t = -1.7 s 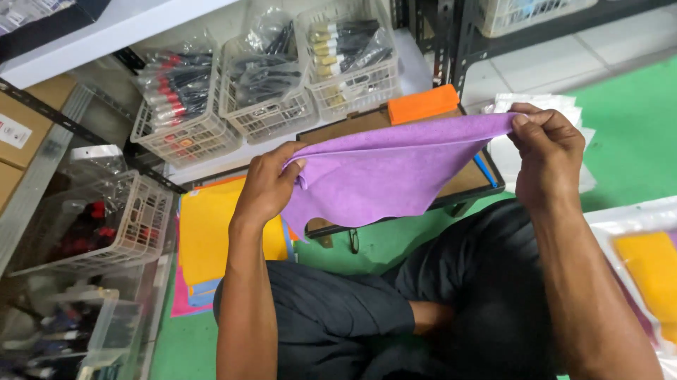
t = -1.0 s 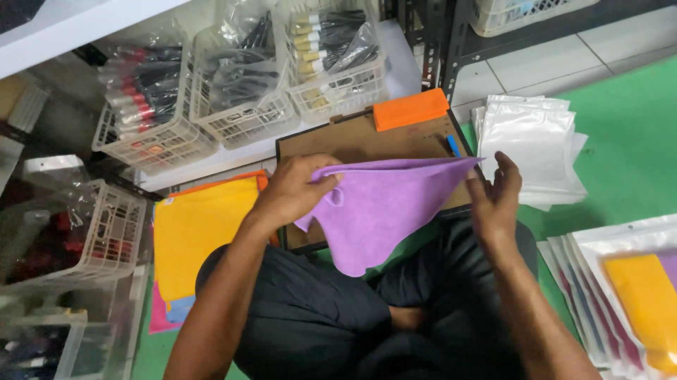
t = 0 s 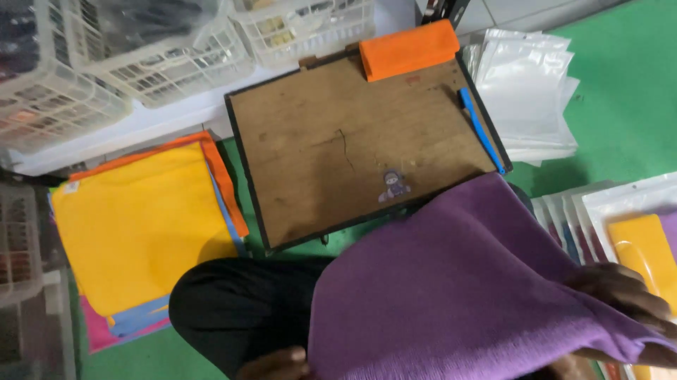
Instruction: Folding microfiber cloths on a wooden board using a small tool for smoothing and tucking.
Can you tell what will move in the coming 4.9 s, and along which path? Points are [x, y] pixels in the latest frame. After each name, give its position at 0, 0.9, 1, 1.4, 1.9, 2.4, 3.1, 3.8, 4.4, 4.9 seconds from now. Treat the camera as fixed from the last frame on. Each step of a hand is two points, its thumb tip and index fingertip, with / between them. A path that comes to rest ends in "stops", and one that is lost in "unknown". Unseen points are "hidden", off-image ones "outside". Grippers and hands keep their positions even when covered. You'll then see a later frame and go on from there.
purple microfiber cloth: [455, 296] [354, 176] [354, 175] [359, 173] [375, 166] [376, 169] [364, 172] [369, 178] [372, 178] [386, 168]
small blue brush: [481, 131] [481, 131] [481, 131] [481, 131] [481, 131] [481, 131] [481, 131] [477, 125] [481, 125] [314, 145]
left hand: [323, 378]/[308, 369] [274, 154]/[275, 151] [275, 155]/[276, 150] [276, 151]/[273, 147] [327, 202]/[309, 166] [324, 184]/[309, 149] [331, 168]/[314, 136] [333, 170]/[315, 137] [317, 164]/[303, 135] [308, 170]/[292, 143]
right hand: [575, 239]/[588, 243] [424, 103]/[434, 104] [422, 102]/[434, 97] [463, 205]/[473, 203] [479, 210]/[486, 205] [484, 188]/[490, 180] [437, 123]/[444, 104] [478, 134]/[484, 122] [481, 135]/[485, 125] [327, 168]/[319, 148]

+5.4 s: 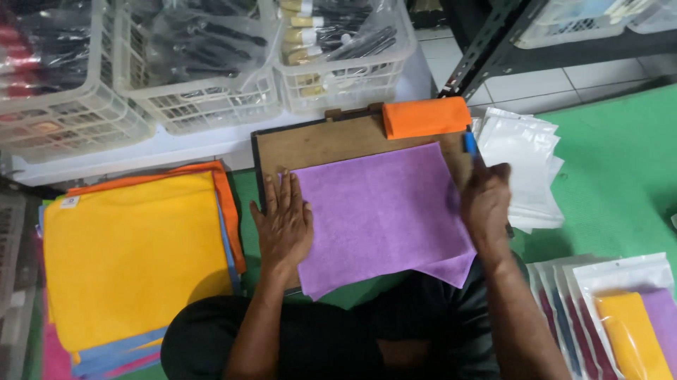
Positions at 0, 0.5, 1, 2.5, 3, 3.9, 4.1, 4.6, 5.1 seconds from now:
purple microfiber cloth: [376, 216] [375, 222] [375, 223] [379, 216] [379, 223] [376, 204] [389, 181] [369, 209] [369, 208]
small blue brush: [475, 154] [421, 175] [376, 184] [401, 184] [441, 155] [382, 158] [339, 185] [395, 176] [390, 199]
left hand: [308, 209]/[295, 179] [315, 208]/[300, 176] [313, 211]/[301, 180] [315, 208]/[302, 177] [310, 198]/[296, 172] [323, 188]/[315, 158] [329, 198]/[318, 167] stops
right hand: [467, 175]/[466, 161] [430, 198]/[434, 176] [398, 206]/[392, 197] [419, 208]/[417, 203] [438, 167]/[450, 161] [399, 184]/[393, 157] [367, 207]/[358, 185] [417, 197]/[415, 177] [435, 217]/[423, 200]

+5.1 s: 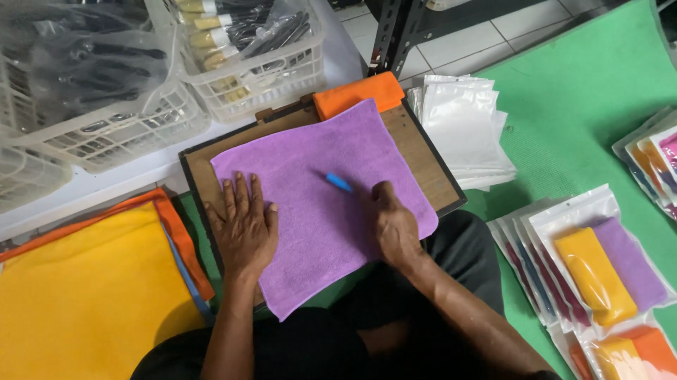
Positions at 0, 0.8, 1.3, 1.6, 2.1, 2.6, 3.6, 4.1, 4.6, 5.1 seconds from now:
purple microfiber cloth: [320, 206] [326, 207] [336, 213] [337, 203] [328, 194] [319, 192] [317, 191] [321, 192] stops
small blue brush: [347, 188] [420, 178] [405, 143] [381, 106] [378, 101] [401, 152] [409, 162] [426, 174] [442, 179] [451, 185]
left hand: [273, 208]/[254, 179] [276, 207]/[258, 178] [254, 180]/[242, 156] [242, 147]/[240, 143] [246, 161]/[231, 132] [288, 219]/[267, 186] stops
right hand: [391, 199]/[375, 185] [429, 211]/[423, 188] [402, 157]/[407, 142] [383, 117]/[386, 113] [377, 130]/[381, 104] [404, 179]/[399, 158] [428, 190]/[423, 194] [414, 194]/[420, 174] [435, 208]/[433, 186] [451, 215]/[448, 195]

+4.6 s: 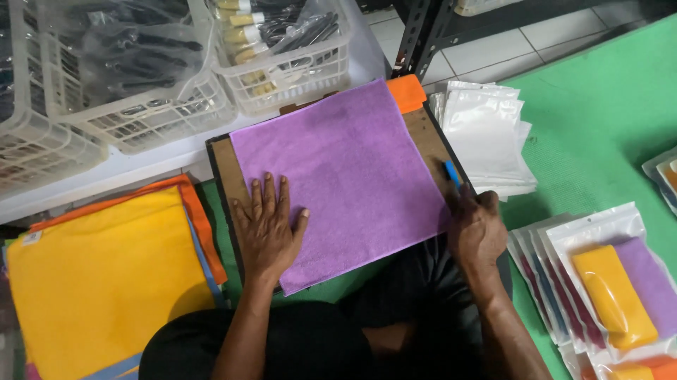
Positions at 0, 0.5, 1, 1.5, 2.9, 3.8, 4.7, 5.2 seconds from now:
purple microfiber cloth: [335, 186] [337, 181] [336, 173] [332, 175] [322, 171] [347, 175] [452, 219] [425, 245]
small blue brush: [456, 180] [465, 187] [474, 192] [479, 203] [252, 158] [323, 259] outside [567, 186]
left hand: [306, 213]/[283, 179] [307, 211]/[284, 179] [329, 232]/[307, 192] [326, 234]/[306, 195] [308, 278]/[289, 235] [319, 268]/[307, 267] [266, 208]/[253, 208] [386, 176]/[366, 162]
right hand: [448, 209]/[447, 187] [464, 216]/[462, 196] [476, 223]/[471, 202] [483, 236]/[482, 211] [277, 158]/[258, 155] [343, 267]/[329, 247] [599, 192]/[599, 187] [547, 207]/[549, 205]

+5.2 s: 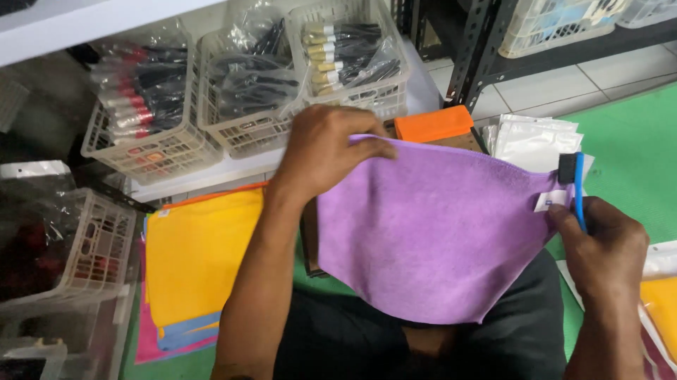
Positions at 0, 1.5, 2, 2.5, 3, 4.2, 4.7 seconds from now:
purple microfiber cloth: [434, 227] [400, 234] [394, 226] [385, 219] [398, 259] [393, 209] [387, 213]
small blue brush: [578, 195] [434, 144] [435, 158] [446, 161] [537, 168] [332, 199] [394, 182]
left hand: [394, 154]/[382, 145] [309, 245]/[307, 240] [305, 215]/[296, 201] [300, 247]/[293, 226] [309, 236]/[308, 217] [324, 215]/[318, 194] [320, 218]/[317, 195]
right hand: [558, 214]/[563, 214] [435, 164]/[434, 161] [436, 170]/[437, 174] [440, 186]/[443, 175] [496, 183]/[515, 157] [354, 223]/[343, 209] [415, 209]/[408, 190]

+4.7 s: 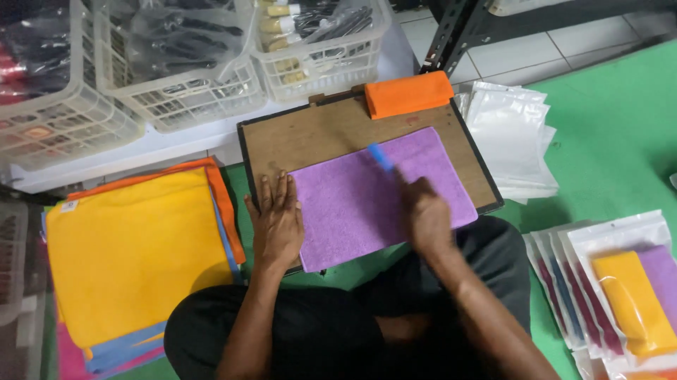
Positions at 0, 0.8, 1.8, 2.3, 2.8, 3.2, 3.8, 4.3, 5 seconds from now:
purple microfiber cloth: [376, 198] [372, 198] [373, 201] [378, 199] [371, 203] [370, 188] [368, 186] stops
small blue brush: [387, 165] [405, 165] [405, 151] [470, 140] [438, 135] [421, 88] [465, 142] [450, 151] [452, 158]
left hand: [297, 208]/[291, 179] [305, 207]/[287, 181] [304, 205]/[292, 182] [298, 206]/[291, 180] [296, 182]/[295, 179] [280, 142]/[278, 125] [315, 190]/[303, 163] stops
right hand: [412, 197]/[404, 175] [423, 193]/[420, 180] [418, 178]/[408, 159] [463, 163]/[463, 156] [437, 153]/[443, 152] [419, 112]/[434, 99] [459, 166]/[456, 150] [463, 171]/[458, 163] [455, 192]/[455, 173]

